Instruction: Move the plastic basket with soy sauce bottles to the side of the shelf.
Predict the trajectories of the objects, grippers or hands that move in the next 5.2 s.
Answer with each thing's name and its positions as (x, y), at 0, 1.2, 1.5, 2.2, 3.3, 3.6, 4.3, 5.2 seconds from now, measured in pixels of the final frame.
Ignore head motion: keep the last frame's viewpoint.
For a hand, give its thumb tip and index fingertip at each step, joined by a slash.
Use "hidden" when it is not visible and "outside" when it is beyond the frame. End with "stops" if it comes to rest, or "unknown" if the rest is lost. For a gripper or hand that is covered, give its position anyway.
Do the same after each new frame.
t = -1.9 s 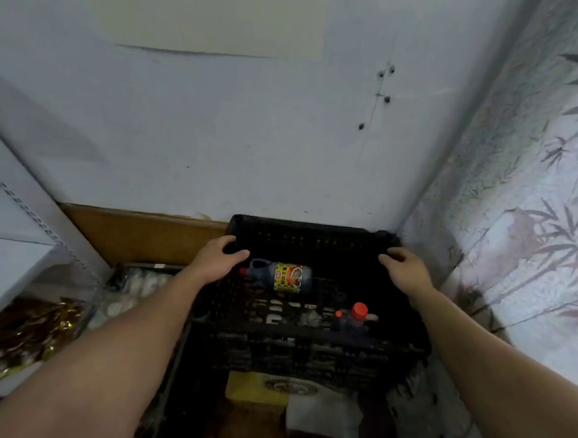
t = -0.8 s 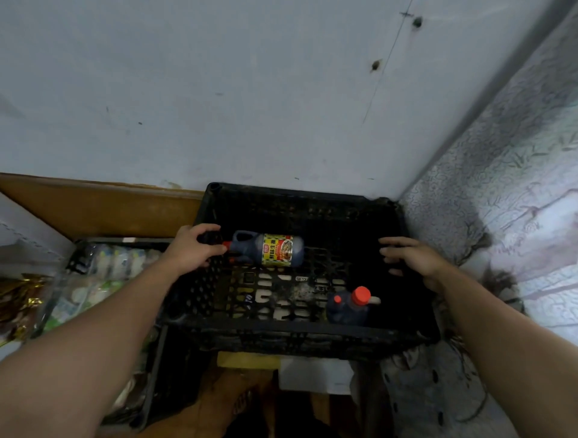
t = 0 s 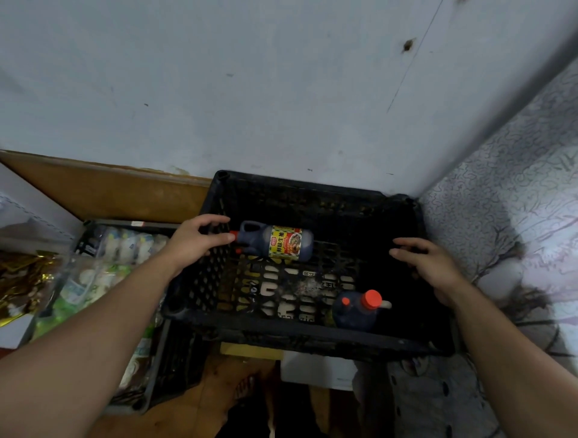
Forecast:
black plastic basket: (312, 269) (167, 410) outside hidden hidden hidden hidden hidden
left hand: (234, 231)/(232, 217) outside outside unknown
right hand: (389, 250)/(391, 240) (264, 316)/(266, 292) outside/(144, 416) outside unknown

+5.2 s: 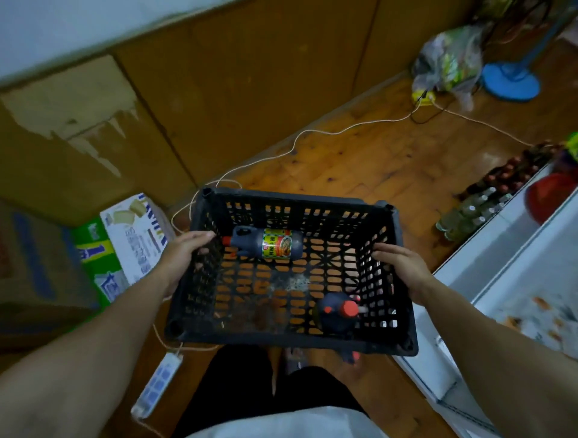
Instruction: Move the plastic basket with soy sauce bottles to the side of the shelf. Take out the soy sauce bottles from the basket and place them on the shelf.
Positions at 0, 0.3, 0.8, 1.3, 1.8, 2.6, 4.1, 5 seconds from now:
black plastic basket: (293, 273) (299, 194) (364, 139) (423, 117) (451, 149) (438, 222) (427, 240) (425, 238)
red-capped soy sauce bottle: (338, 312) (338, 312) (338, 312) (338, 312) (338, 312) (338, 312) (338, 312) (387, 249)
left hand: (211, 231)/(216, 232) (243, 157)/(244, 166) (336, 93)/(330, 104) (421, 78)/(412, 89) (473, 121)/(461, 129) (464, 209)/(457, 207) (453, 227)/(445, 227) (433, 249)/(427, 250)
right hand: (372, 254)/(371, 245) (372, 203)/(376, 197) (419, 176)/(424, 176) (455, 170)/(462, 176) (446, 206)/(451, 214) (408, 257)/(409, 265) (396, 268)/(395, 274) (383, 244)/(380, 253)

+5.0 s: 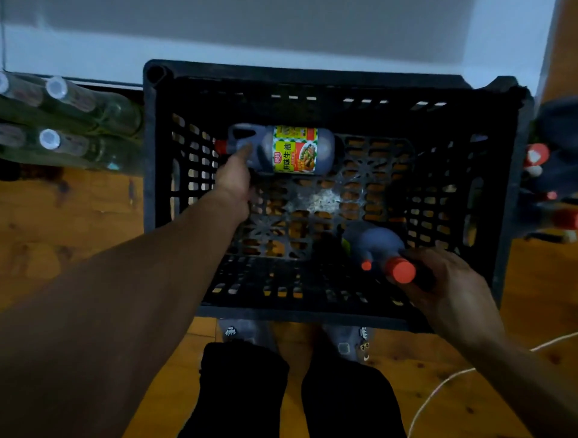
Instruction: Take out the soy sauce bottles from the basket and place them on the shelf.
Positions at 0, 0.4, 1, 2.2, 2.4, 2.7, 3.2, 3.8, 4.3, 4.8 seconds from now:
red-capped soy sauce bottle: (282, 150) (289, 149) (328, 177) hidden hidden hidden hidden hidden hidden hidden
red-capped soy sauce bottle: (377, 249) (372, 251) (368, 248) (433, 239) hidden hidden hidden hidden hidden hidden
left hand: (250, 145)/(255, 155) (248, 140)/(257, 145) (290, 181)/(281, 158) (224, 278)/(167, 316) unknown
right hand: (396, 278)/(400, 255) (388, 279)/(400, 273) (383, 276)/(401, 269) (570, 362)/outside unknown

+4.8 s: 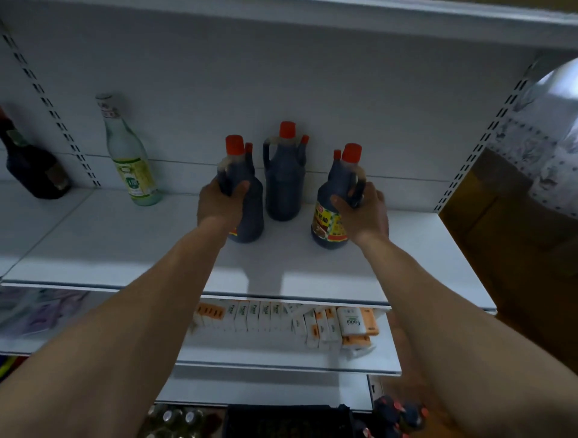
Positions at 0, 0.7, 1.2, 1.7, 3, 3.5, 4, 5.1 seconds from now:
red-capped soy sauce bottle: (242, 197) (249, 178) stops
red-capped soy sauce bottle: (336, 204) (326, 182) (326, 180) (330, 181) hidden hidden hidden hidden
left hand: (244, 180)/(232, 184) (251, 163)/(237, 164) (254, 162)/(234, 163) (287, 194)/(268, 203) outside outside outside outside
right hand: (334, 195)/(351, 195) (323, 174)/(339, 172) (324, 173)/(341, 169) (340, 178)/(351, 178) (482, 416)/(476, 407) outside outside outside

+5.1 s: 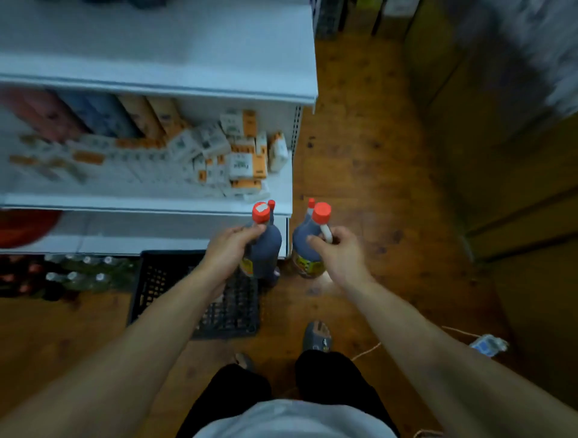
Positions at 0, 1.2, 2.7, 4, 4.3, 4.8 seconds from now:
red-capped soy sauce bottle: (262, 246) outside (128, 17) outside outside outside
red-capped soy sauce bottle: (312, 246) outside outside outside outside outside
left hand: (271, 225)/(269, 235) outside outside outside outside (183, 33)/(186, 43)
right hand: (306, 235)/(315, 243) outside outside outside outside outside

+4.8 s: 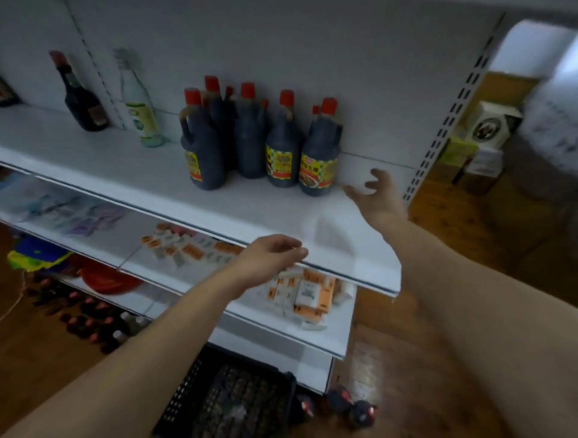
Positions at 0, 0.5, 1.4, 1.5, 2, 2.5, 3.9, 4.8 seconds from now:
red-capped soy sauce bottle: (340, 399) (340, 399) (340, 399) (343, 398) (342, 414) (367, 432) (258, 223) (255, 190)
red-capped soy sauce bottle: (363, 414) (363, 414) (363, 414) (367, 412) (371, 422) outside (328, 239) (302, 196)
left hand: (307, 247)/(305, 244) (370, 404)/(357, 396) (353, 412)/(347, 388) (351, 409)/(349, 394) (350, 409)/(347, 414) (378, 430)/(373, 435) (277, 193)/(257, 192) (260, 202)/(228, 149)
right hand: (345, 181)/(372, 168) (444, 324)/(460, 318) (359, 413)/(369, 417) (360, 411)/(368, 420) (367, 422)/(370, 429) outside (327, 196)/(347, 218) (296, 187)/(323, 174)

